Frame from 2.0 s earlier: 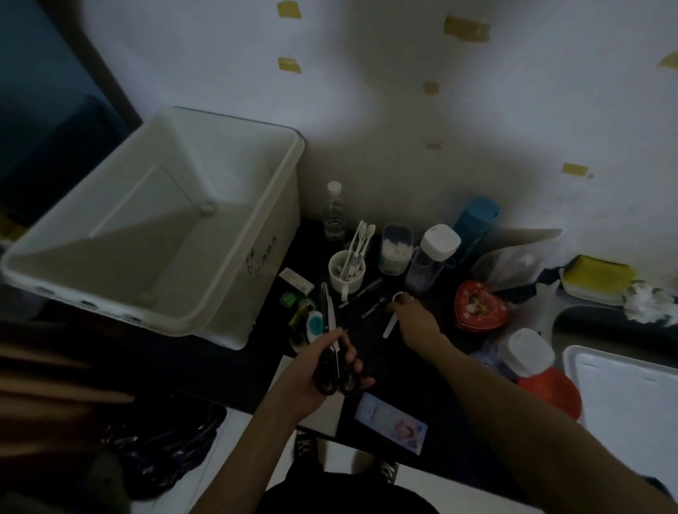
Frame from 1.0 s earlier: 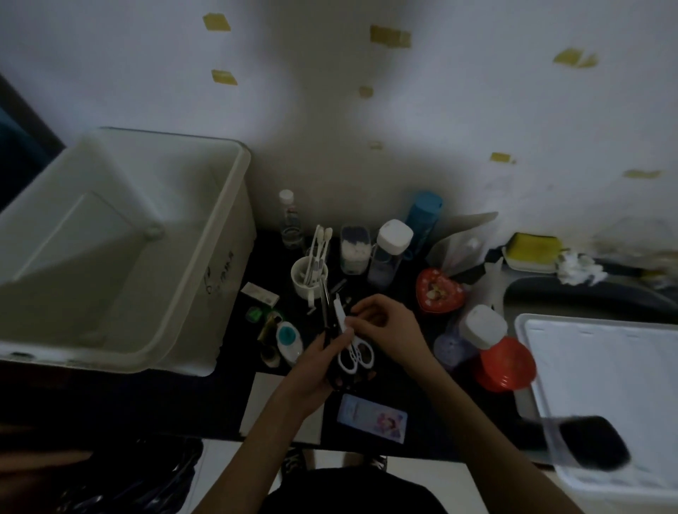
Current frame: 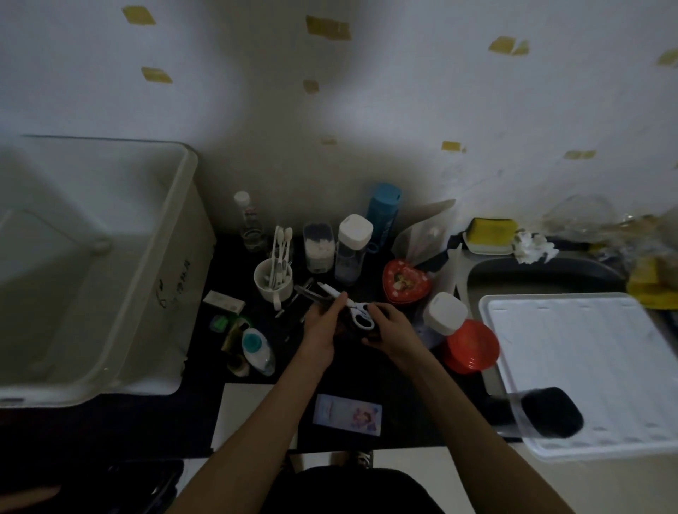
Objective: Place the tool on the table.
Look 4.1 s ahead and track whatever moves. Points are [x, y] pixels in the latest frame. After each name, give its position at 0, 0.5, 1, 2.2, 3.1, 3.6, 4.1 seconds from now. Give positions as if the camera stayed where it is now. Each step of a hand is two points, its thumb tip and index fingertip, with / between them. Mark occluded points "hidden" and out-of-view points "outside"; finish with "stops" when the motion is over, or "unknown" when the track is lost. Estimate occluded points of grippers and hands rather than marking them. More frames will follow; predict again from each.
white-handled scissors: [352, 308] [354, 308] [345, 305] [334, 343] stops
black scissors and slim metal tools: [337, 308] [340, 311] [339, 314] [348, 318] stops
bunch of black pens: [291, 304] [291, 304] [291, 304] [302, 293] [312, 332] [302, 338] [297, 356]
left hand: [348, 295]/[345, 299] [342, 303]/[327, 309] [328, 313]/[304, 313] [302, 316]/[303, 322] [323, 335]/[329, 337] [310, 338]/[316, 336] [306, 358]/[310, 359]
right hand: [369, 308]/[362, 309] [366, 304]/[377, 306] [363, 301]/[384, 308] [367, 368]/[367, 349] [372, 370]/[380, 352] [374, 371]/[379, 354] [370, 367]/[369, 354]

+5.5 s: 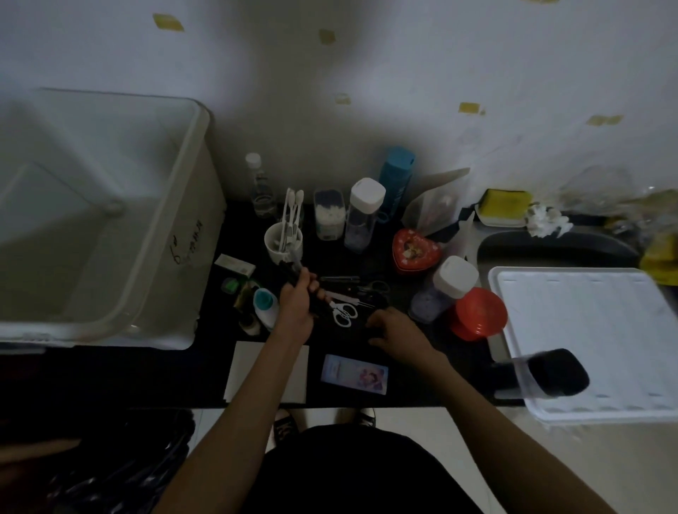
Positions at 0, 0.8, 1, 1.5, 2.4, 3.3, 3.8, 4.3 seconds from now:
white-handled scissors: [339, 309] [339, 309] [339, 309] [339, 309] [339, 309] [323, 294] [332, 310] [330, 313]
bunch of black pens: [300, 279] [322, 282] [319, 273] [345, 266] [388, 308] [394, 297] [388, 288] [391, 288]
left hand: [308, 270]/[314, 282] [339, 276]/[345, 290] [337, 270]/[336, 293] [363, 269]/[358, 293] [388, 360]/[379, 353] [356, 319]/[375, 293] [341, 331]/[354, 274] [327, 337]/[348, 275]
right hand: [371, 343]/[370, 327] [350, 316]/[352, 312] [358, 304]/[353, 314] [386, 279]/[347, 289] [378, 296]/[372, 305] [382, 308]/[386, 310] [377, 309]/[395, 297] [388, 322]/[396, 297]

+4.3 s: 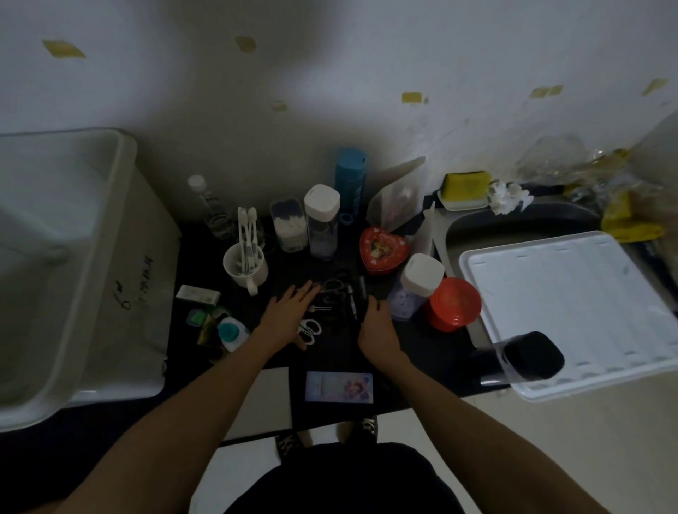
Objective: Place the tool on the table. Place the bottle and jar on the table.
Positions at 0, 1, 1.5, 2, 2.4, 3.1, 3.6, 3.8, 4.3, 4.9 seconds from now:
clear square bottle with white lid: [415, 285] [415, 285] [412, 292] [402, 294] [396, 291] [398, 285] stops
clear square bottle with black lid: [519, 359] [514, 361] [480, 341] [444, 315] [433, 294] [436, 287] stops
clear square bottle with white lid: [322, 219] [322, 219] [322, 219] [322, 219] [322, 219] [322, 219] [321, 223] [320, 216] [342, 218] [406, 329]
tall blue bottle: [351, 183] [351, 183] [351, 183] [351, 183] [351, 183] [351, 183] [348, 182] [351, 166] [453, 187] [449, 341]
left hand: [305, 354]/[317, 285] [420, 315]/[401, 262] [420, 313]/[411, 268] [412, 314]/[398, 271] [404, 307]/[391, 269] [333, 216]/[308, 180] [337, 220]/[316, 192] [335, 210]/[314, 181] [366, 221]/[335, 155] [416, 352]/[416, 295]
right hand: [365, 328]/[370, 301] [458, 384]/[475, 391] [444, 356]/[462, 351] [420, 334]/[444, 312] [422, 316]/[434, 291] [415, 204]/[417, 187] [349, 185]/[348, 149] [350, 168]/[353, 133] [458, 167]/[504, 88] [444, 343]/[477, 301]

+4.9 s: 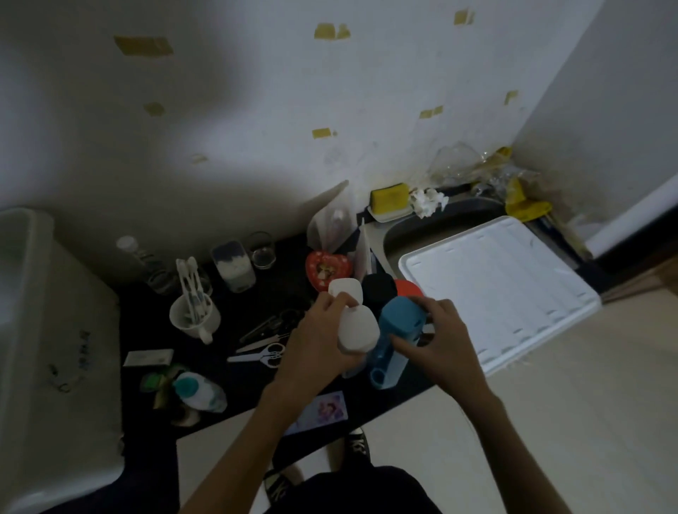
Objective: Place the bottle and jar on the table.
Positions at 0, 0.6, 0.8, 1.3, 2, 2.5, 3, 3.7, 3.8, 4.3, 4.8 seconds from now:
red heart-shaped tin: [327, 269] [327, 269] [327, 269] [327, 269] [331, 271] [311, 269] [290, 278] stops
round jar with red lid: [407, 291] [407, 291] [407, 291] [407, 299] [406, 266] [350, 200] [318, 261] [330, 269] [333, 272] [325, 268] [325, 268]
small clear drinking glass: [199, 282] [199, 282] [199, 282] [199, 282] [199, 282] [199, 282] [199, 282] [199, 282] [199, 282] [199, 282] [183, 274]
left hand: [368, 355]/[357, 304] [368, 352]/[352, 311] [368, 351]/[348, 314] [291, 313]/[297, 296] [341, 290]/[327, 251] [319, 288]/[301, 249] [308, 280]/[279, 255] [295, 285]/[269, 258] [292, 278]/[271, 257] [138, 256]/[137, 264] [188, 287]/[183, 262]
right hand: [391, 340]/[410, 296] [382, 348]/[406, 313] [382, 345]/[409, 315] [420, 300]/[420, 284] [402, 295]/[407, 245] [349, 230]/[351, 173] [323, 273]/[325, 237] [336, 285]/[327, 247] [335, 286]/[327, 247] [310, 246]/[313, 242] [254, 248]/[266, 246]

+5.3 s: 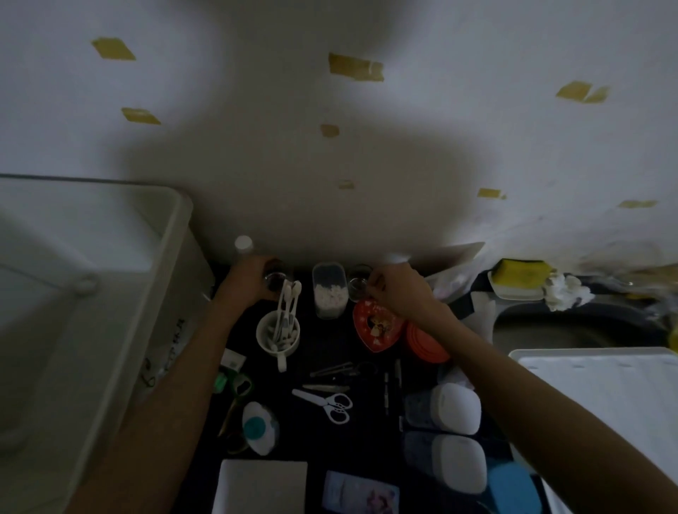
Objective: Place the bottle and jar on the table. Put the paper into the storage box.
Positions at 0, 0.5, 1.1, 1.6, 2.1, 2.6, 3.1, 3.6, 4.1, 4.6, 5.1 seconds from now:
small clear drinking glass: [276, 279] [358, 236] [392, 273] [389, 288] [390, 285] stops
clear box of cotton swabs: [329, 290] [329, 290] [329, 290] [329, 290] [328, 291] [300, 284] [287, 280] stops
small clear bottle with white cap: [248, 256] [248, 256] [248, 256] [248, 256] [251, 264] [246, 266] [241, 273] stops
white paper pad: [261, 490] [261, 490] [261, 490] [261, 490] [261, 490] [261, 490] [261, 490] [261, 490] [261, 490] [272, 478] [275, 474]
left hand: [283, 298]/[281, 272] [369, 256]/[363, 209] [368, 298]/[370, 264] [352, 273]/[352, 251] [254, 259]/[235, 223] [257, 272]/[237, 247] [248, 294]/[226, 267] [227, 350]/[221, 348] outside outside/[218, 509] outside/[223, 509]
right hand: [370, 284]/[375, 285] [356, 268]/[368, 208] [390, 284]/[394, 249] [378, 296]/[393, 266] [338, 313]/[321, 258] [311, 308]/[290, 253] [305, 294]/[295, 253] [335, 318]/[331, 290] [318, 496]/[322, 463] outside/[305, 493] outside/[311, 497]

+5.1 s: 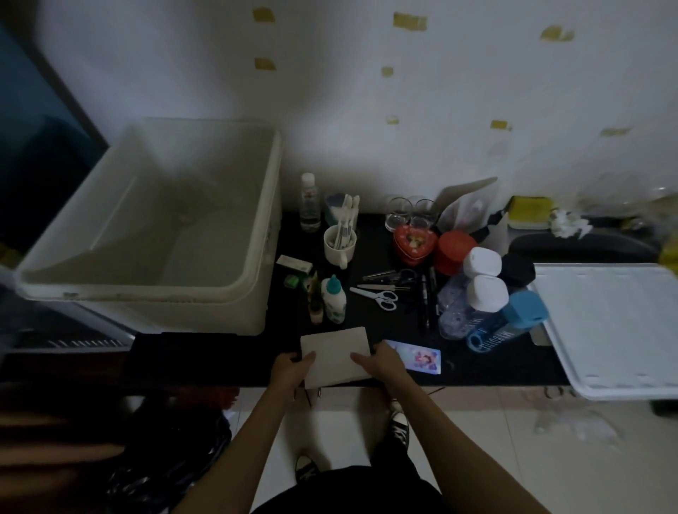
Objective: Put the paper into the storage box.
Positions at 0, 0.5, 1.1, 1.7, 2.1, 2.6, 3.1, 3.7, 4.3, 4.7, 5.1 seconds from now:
white paper pad: [336, 357] [341, 345] [359, 275] [278, 188] [204, 217] [234, 282] [231, 308] [230, 314] stops
left hand: [315, 356]/[305, 360] [327, 342]/[323, 329] [335, 278]/[312, 234] [271, 225]/[249, 151] [183, 241]/[175, 175] [192, 298]/[210, 246] [205, 289]/[215, 279] [194, 282]/[201, 282] [183, 271]/[182, 281] [214, 186]/[219, 184] [323, 215]/[320, 213]
right hand: [351, 353]/[372, 350] [359, 341]/[362, 347] [377, 275]/[372, 271] [278, 169]/[276, 180] [198, 185]/[211, 180] [227, 261]/[237, 266] [221, 274]/[238, 270] [234, 276]/[244, 274] [232, 260]/[236, 265] [273, 183]/[277, 188] [346, 252]/[353, 257]

